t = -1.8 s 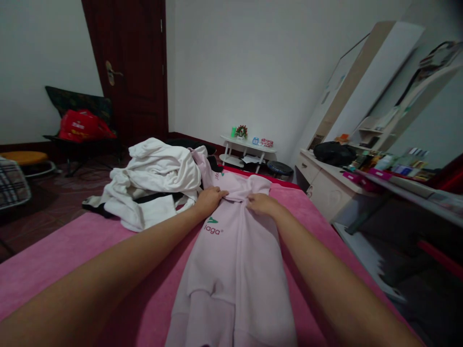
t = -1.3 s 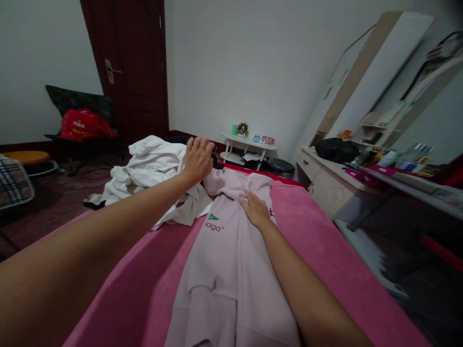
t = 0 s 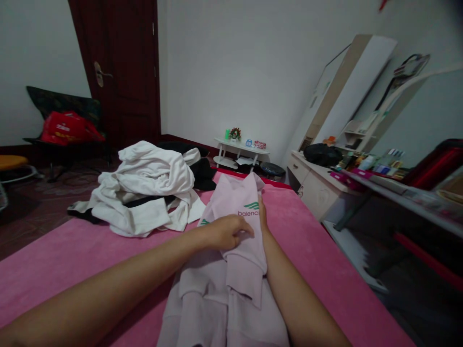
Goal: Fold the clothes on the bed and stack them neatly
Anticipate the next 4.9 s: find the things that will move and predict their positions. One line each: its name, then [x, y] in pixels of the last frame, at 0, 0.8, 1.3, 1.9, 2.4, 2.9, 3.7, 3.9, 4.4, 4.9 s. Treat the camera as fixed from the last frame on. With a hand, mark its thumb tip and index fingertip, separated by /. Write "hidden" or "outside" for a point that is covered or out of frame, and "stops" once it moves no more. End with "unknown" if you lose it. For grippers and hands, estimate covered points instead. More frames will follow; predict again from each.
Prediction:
left hand: [236, 235]/[256, 234] [258, 283]/[256, 270] [255, 260]/[262, 248] [252, 250]/[252, 230] [254, 256]/[260, 240] [254, 257]/[259, 240] unknown

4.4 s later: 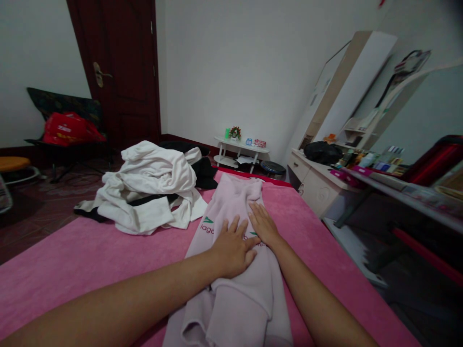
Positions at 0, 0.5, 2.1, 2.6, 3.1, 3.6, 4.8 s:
pink sweatshirt with green logo: [231, 246] [232, 246] [250, 198] [246, 196] [243, 198] [240, 198] [247, 177]
left hand: [256, 254]/[261, 240] [236, 231]/[248, 229] [220, 173]/[221, 176] [253, 206]/[250, 189] [250, 204]/[243, 191] [223, 196]/[226, 193] [214, 187]/[211, 177]
right hand: [250, 214]/[250, 204] [255, 214]/[252, 208] [275, 192]/[270, 193] [261, 190]/[266, 185] [257, 185]/[258, 183] [242, 190]/[243, 187] [261, 177]/[265, 168]

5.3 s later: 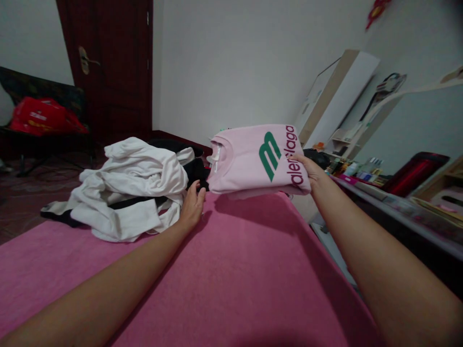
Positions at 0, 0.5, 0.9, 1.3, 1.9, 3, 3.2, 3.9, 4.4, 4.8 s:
pink sweatshirt with green logo: [258, 190] [267, 194] [268, 190] [270, 193] [270, 192] [275, 198] stops
left hand: [203, 189]/[200, 181] [213, 194]/[210, 184] [219, 197]/[216, 186] [223, 200]/[220, 189] [224, 206]/[222, 195] [223, 223]/[226, 216] stops

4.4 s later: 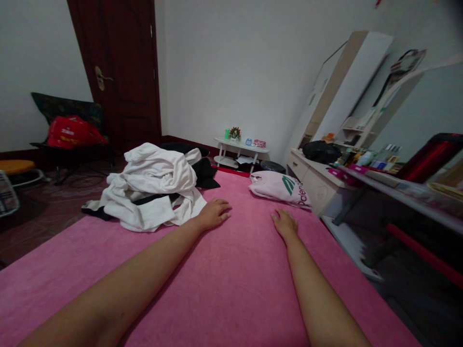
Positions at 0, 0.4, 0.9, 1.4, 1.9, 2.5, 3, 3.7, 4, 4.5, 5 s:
white long-sleeved shirt: [152, 182] [152, 182] [152, 182] [151, 181] [153, 181] [191, 208] [221, 251] [233, 234] [243, 231] [208, 222] [235, 191]
left hand: [230, 214]/[232, 207] [230, 214]/[232, 207] [230, 214]/[232, 208] [192, 172]/[186, 159] [182, 163]/[174, 159] [252, 216]/[263, 218] [253, 216]/[261, 215] [231, 211]/[234, 189] [246, 213]/[249, 199] [192, 160]/[190, 163] [169, 148]/[168, 152]
right hand: [274, 214]/[276, 209] [273, 214]/[275, 209] [273, 214]/[275, 209] [273, 214]/[275, 209] [272, 214]/[274, 209] [255, 199]/[249, 196] unknown

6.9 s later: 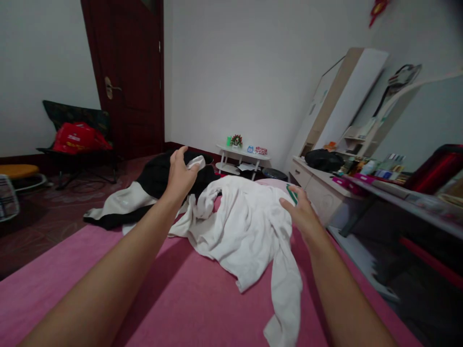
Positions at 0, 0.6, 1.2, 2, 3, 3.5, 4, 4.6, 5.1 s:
white long-sleeved shirt: [242, 224] [246, 221] [248, 227] [246, 228] [240, 223] [240, 257] [239, 292] [243, 277] [235, 280]
left hand: [197, 167]/[188, 147] [225, 237]/[225, 218] [219, 234]/[223, 220] [220, 235]/[224, 221] [202, 222]/[214, 216] [157, 250]/[167, 251] [134, 341]/[154, 343] [245, 233]/[242, 218] [246, 236]/[245, 222]
right hand: [280, 199]/[285, 189] [239, 273]/[234, 255] unknown

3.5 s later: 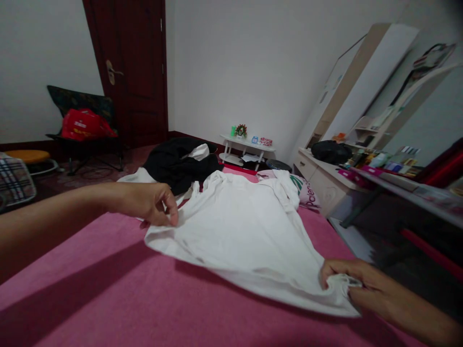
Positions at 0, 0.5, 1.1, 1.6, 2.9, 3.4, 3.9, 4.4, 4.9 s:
white long-sleeved shirt: [242, 236] [241, 267] [244, 258] [237, 259] [227, 259] [227, 261] [226, 263] stops
left hand: [165, 226]/[174, 228] [148, 299]/[165, 302] [248, 218]/[245, 204] [248, 220]/[248, 208] [206, 200]/[201, 201] unknown
right hand: [343, 295]/[332, 295] outside/[291, 339] [276, 206]/[279, 205] [265, 199]/[266, 191] [250, 205]/[247, 199] [251, 205]/[247, 199] [282, 196]/[279, 193] [249, 200]/[251, 200] [247, 196]/[251, 198]

